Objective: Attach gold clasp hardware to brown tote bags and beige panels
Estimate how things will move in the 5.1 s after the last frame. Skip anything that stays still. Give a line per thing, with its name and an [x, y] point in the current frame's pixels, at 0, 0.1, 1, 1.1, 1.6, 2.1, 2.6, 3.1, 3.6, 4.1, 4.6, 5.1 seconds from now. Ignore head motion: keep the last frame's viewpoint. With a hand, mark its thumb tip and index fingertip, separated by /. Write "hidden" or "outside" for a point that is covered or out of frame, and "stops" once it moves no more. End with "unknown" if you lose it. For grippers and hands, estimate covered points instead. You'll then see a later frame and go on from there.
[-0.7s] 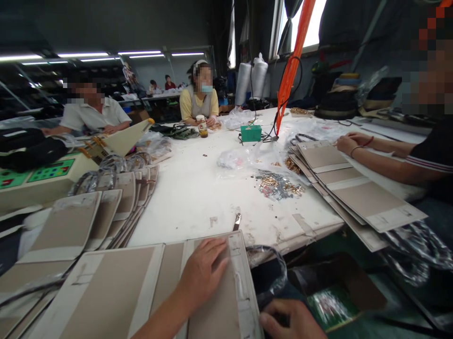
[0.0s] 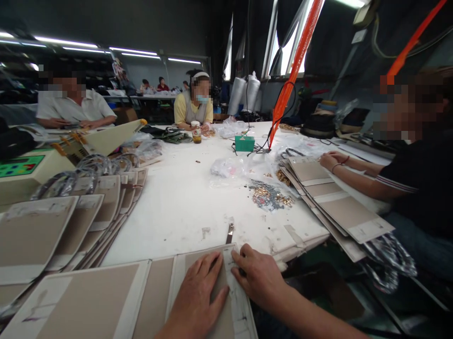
beige bag panel with handles: [134, 303] [139, 296] [149, 284] [149, 285] [140, 297] [126, 331] [120, 338] [122, 336] [124, 335] [126, 322] [132, 307] [124, 333]
small silver metal backing plate: hidden hidden hidden hidden hidden [270, 209] [227, 251] [226, 255] [227, 254] [228, 251] [228, 256] [228, 256]
right hand: [236, 270]/[231, 255] [235, 267]/[230, 253] [231, 267]/[232, 258] [241, 244]/[240, 241] [268, 207]/[271, 207] [270, 211]/[271, 214] [231, 251]/[232, 257] [234, 252]/[235, 258] [232, 252]/[234, 259] [231, 253]/[231, 248] [259, 205]/[258, 199] [263, 202]/[264, 203]

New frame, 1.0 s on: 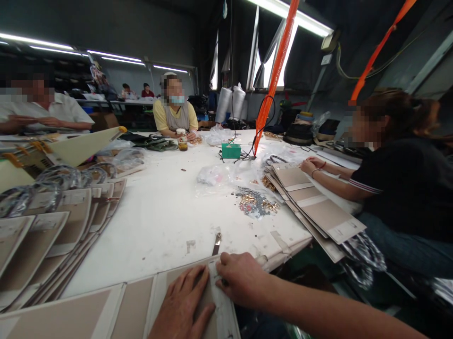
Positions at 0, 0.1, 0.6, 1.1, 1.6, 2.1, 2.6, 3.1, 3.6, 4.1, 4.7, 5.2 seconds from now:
beige bag panel with handles: [120, 318] [121, 320] [108, 337] outside outside outside outside outside outside outside outside outside
small silver metal backing plate: hidden hidden hidden [256, 217] [213, 268] [212, 271] [212, 270] [213, 267] [213, 273] stops
small silver metal backing plate: hidden hidden hidden hidden hidden hidden hidden hidden hidden [249, 207] [220, 309] [221, 312]
left hand: [207, 300]/[210, 270] [207, 300]/[210, 270] [208, 304]/[210, 271] [208, 309]/[210, 271] [207, 310]/[210, 272] [208, 310]/[210, 272] [208, 310]/[209, 272] [207, 306]/[207, 271] [206, 305]/[207, 270] [212, 306]/[210, 271] stops
right hand: [218, 284]/[219, 274] [228, 258]/[226, 253] [254, 215]/[257, 214] [257, 219]/[258, 222] [217, 266]/[218, 272] [220, 267]/[222, 273] [218, 268]/[221, 275] [218, 269]/[218, 263] [246, 213]/[244, 208] [250, 210]/[251, 211] [223, 303]/[223, 309] [224, 306]/[226, 309]

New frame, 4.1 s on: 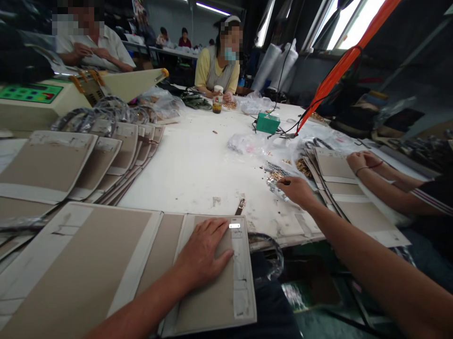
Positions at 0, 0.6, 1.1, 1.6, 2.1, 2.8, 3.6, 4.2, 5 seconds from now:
beige bag panel with handles: [134, 266] [130, 275] stops
small silver metal backing plate: [278, 182] [236, 255] [237, 258] stops
small metal hand tool: hidden hidden hidden hidden hidden [252, 222] [216, 227] [227, 223] hidden
left hand: [230, 250]/[232, 223] [230, 252]/[233, 226] [230, 251]/[233, 226] [229, 253]/[233, 226] [232, 257]/[233, 227] [233, 259]/[232, 226] [232, 261]/[231, 225] [233, 261]/[230, 224] [235, 259]/[233, 222]
right hand: [279, 184]/[278, 186] [240, 252]/[240, 256] [241, 254]/[241, 257] [239, 255]/[241, 255] [240, 255]/[241, 252] [269, 193]/[269, 215] [202, 206]/[222, 227] [229, 204]/[239, 230] [226, 240]/[230, 241]

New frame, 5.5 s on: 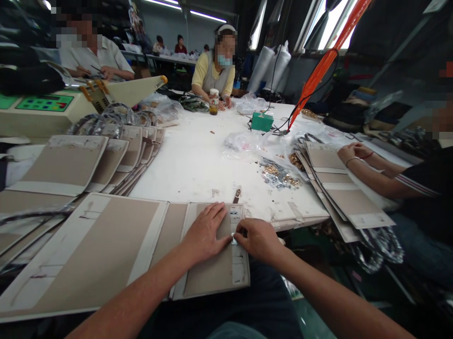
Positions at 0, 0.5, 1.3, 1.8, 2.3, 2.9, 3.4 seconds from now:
beige bag panel with handles: [144, 250] [144, 251] [151, 243] [153, 241] [152, 242] stops
left hand: [232, 235]/[229, 210] [223, 282]/[239, 247] [231, 277]/[240, 238] stops
right hand: [237, 234]/[239, 235] [238, 235]/[238, 235] [241, 236]/[236, 226] [245, 236]/[239, 232] [240, 237]/[239, 239] [239, 237]/[240, 239] [242, 239]/[238, 234]

